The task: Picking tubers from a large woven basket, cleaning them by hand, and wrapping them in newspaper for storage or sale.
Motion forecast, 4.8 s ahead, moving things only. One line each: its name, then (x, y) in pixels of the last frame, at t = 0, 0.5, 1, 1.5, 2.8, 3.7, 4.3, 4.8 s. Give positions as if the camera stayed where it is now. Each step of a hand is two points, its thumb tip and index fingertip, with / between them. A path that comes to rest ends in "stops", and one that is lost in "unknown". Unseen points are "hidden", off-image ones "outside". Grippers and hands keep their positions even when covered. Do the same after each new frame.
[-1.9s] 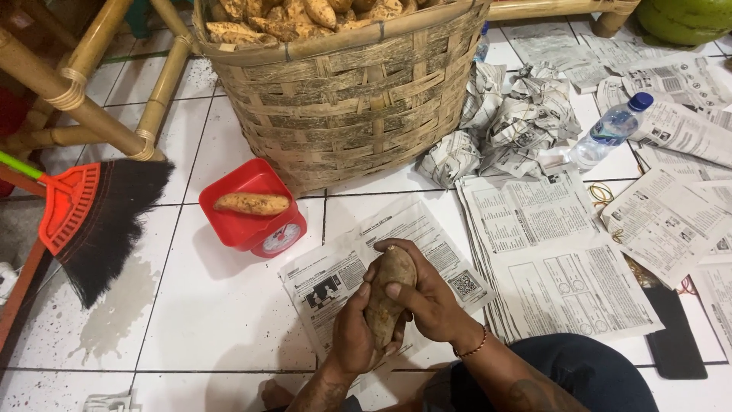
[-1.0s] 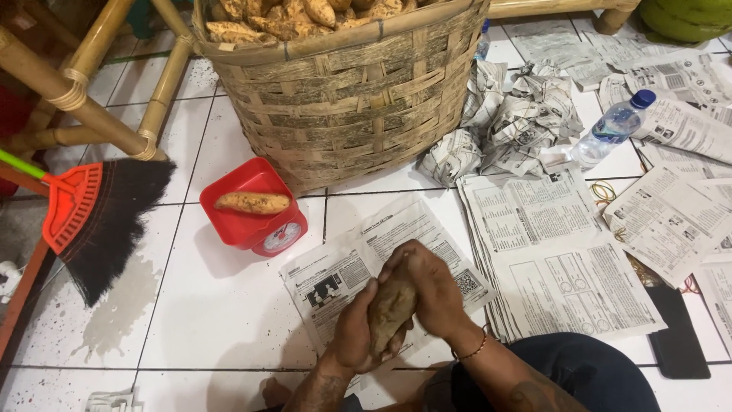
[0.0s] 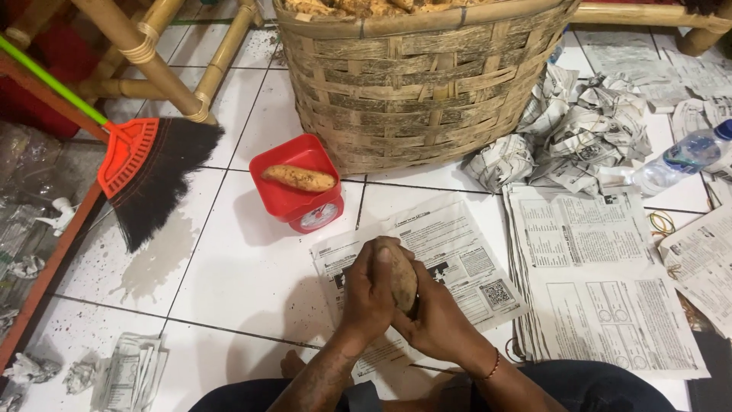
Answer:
dark brown tuber: (397, 275) (397, 287) (390, 289) (410, 272) (423, 295) (425, 285) stops
left hand: (385, 254)/(398, 244) (380, 257)/(395, 256) (353, 244)/(384, 263) (387, 265)/(419, 239) (433, 329)/(442, 298) (449, 311)/(424, 272) (441, 320)/(435, 267) (431, 319)/(434, 281)
right hand: (389, 312)/(397, 267) (402, 326)/(383, 269) (385, 320)/(382, 270) (413, 285)/(406, 246) (437, 264)/(418, 263) (439, 270)/(414, 254) (448, 266)/(416, 254) (454, 267)/(421, 252)

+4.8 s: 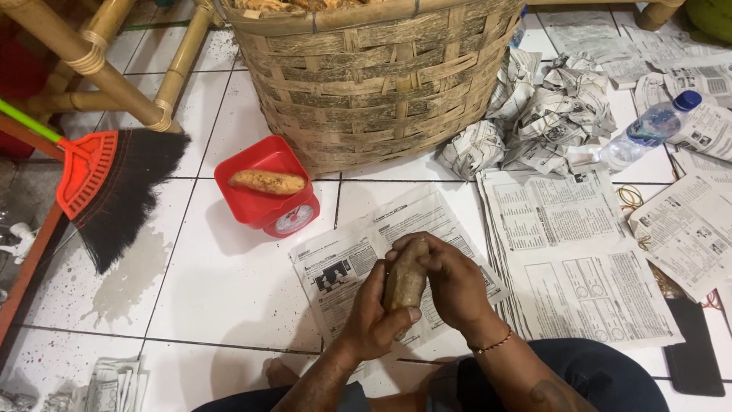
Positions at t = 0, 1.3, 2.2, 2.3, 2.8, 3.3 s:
dark brown tuber: (406, 278) (403, 274) (292, 163) (276, 161) (257, 178) (261, 181)
left hand: (410, 311)/(412, 273) (385, 263)/(394, 294) (434, 361)/(432, 325) (435, 355)/(428, 322) (436, 350)/(428, 325) (435, 351)/(428, 329)
right hand: (429, 258)/(396, 245) (397, 256)/(397, 226) (301, 187)/(306, 148) (288, 180)/(295, 151) (269, 196)/(263, 164) (273, 202)/(272, 162)

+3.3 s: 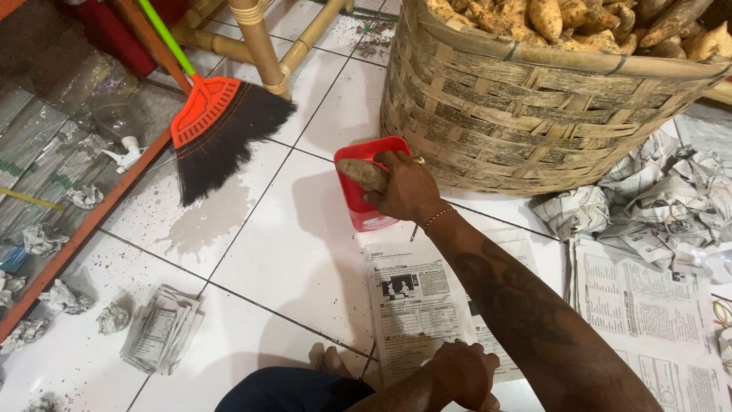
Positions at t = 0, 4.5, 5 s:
pale orange tuber: (546, 16) outside outside
right hand: (370, 199)/(381, 161) (552, 13)/(551, 7) (619, 54)/(631, 27)

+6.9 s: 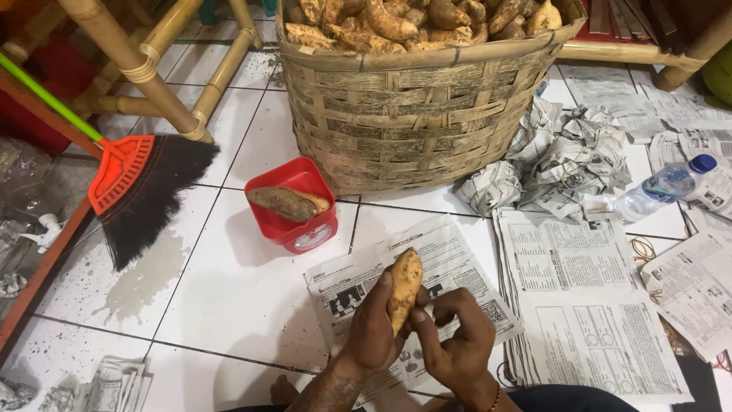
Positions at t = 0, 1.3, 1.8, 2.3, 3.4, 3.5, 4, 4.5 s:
pale orange tuber: (404, 288) (440, 298) (435, 303) (434, 302) (433, 312) (435, 310) (442, 312) (440, 312)
left hand: (381, 274)/(419, 272) (424, 305)/(450, 290) (441, 331)/(439, 289) (435, 328)/(435, 287) (441, 339)/(434, 294) (436, 335)/(429, 292) (435, 343)/(431, 293) (431, 340)/(428, 291)
right hand: (418, 314)/(425, 310) (434, 294)/(425, 282) (438, 294)/(431, 271) (439, 288)/(417, 280) (459, 273)/(425, 291) (468, 269)/(423, 282) (483, 266)/(442, 292) (475, 263)/(436, 284)

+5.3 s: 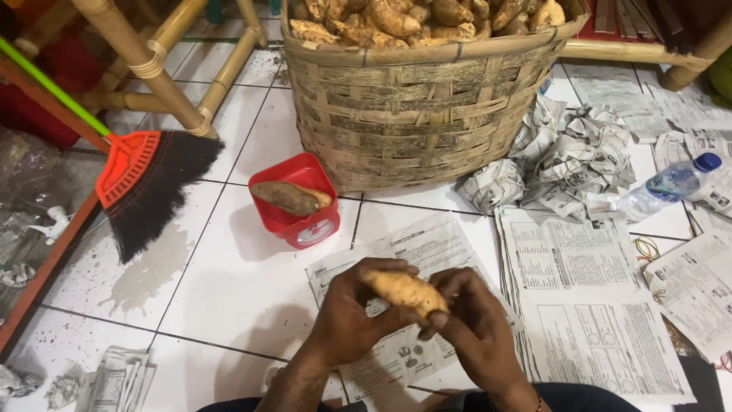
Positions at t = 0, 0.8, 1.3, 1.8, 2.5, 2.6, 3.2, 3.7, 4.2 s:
pale orange tuber: (405, 292) (386, 285) (387, 293) (375, 302) (372, 307) (383, 290) (286, 161) (270, 167) (277, 170)
left hand: (414, 317)/(407, 270) (378, 270)/(395, 262) (373, 268)/(396, 268) (373, 260)/(411, 277) (388, 270)/(394, 271) (361, 257)/(377, 262) (432, 391)/(444, 357) (437, 363)/(432, 360) (437, 370)/(431, 363)
right hand: (431, 318)/(438, 299) (397, 316)/(407, 266) (434, 288)/(388, 308) (388, 327)/(395, 284) (398, 318)/(398, 277) (407, 311)/(409, 272) (317, 179)/(320, 157) (303, 178)/(310, 159) (307, 180)/(315, 161)

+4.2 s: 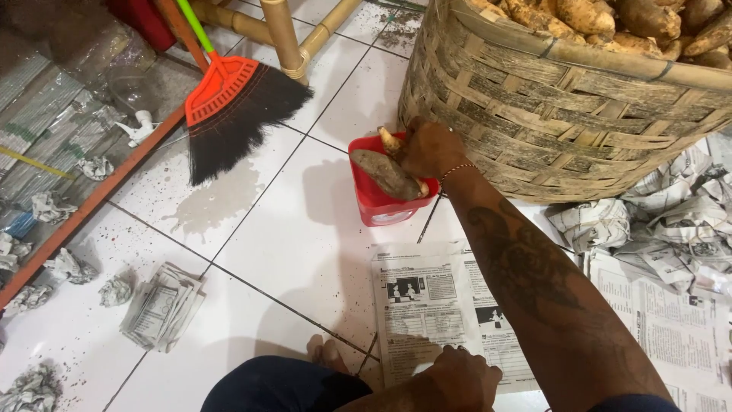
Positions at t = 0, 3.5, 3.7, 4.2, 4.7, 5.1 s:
dark brown tuber: (385, 174) (385, 174) (385, 174) (380, 182) (461, 321) (447, 338)
pale orange tuber: (393, 143) (401, 168) stops
newspaper sheet with QR code: (464, 312) (464, 312) (464, 312) (464, 312) (470, 330) (462, 324)
left hand: (488, 398)/(478, 386) outside outside (384, 342)/(359, 327) (383, 346)/(378, 360) (382, 312)/(361, 303)
right hand: (403, 158)/(415, 140) (436, 362)/(427, 325) (399, 236)/(394, 209) (388, 192)/(396, 162) (455, 329)/(462, 319) (445, 350)/(456, 334)

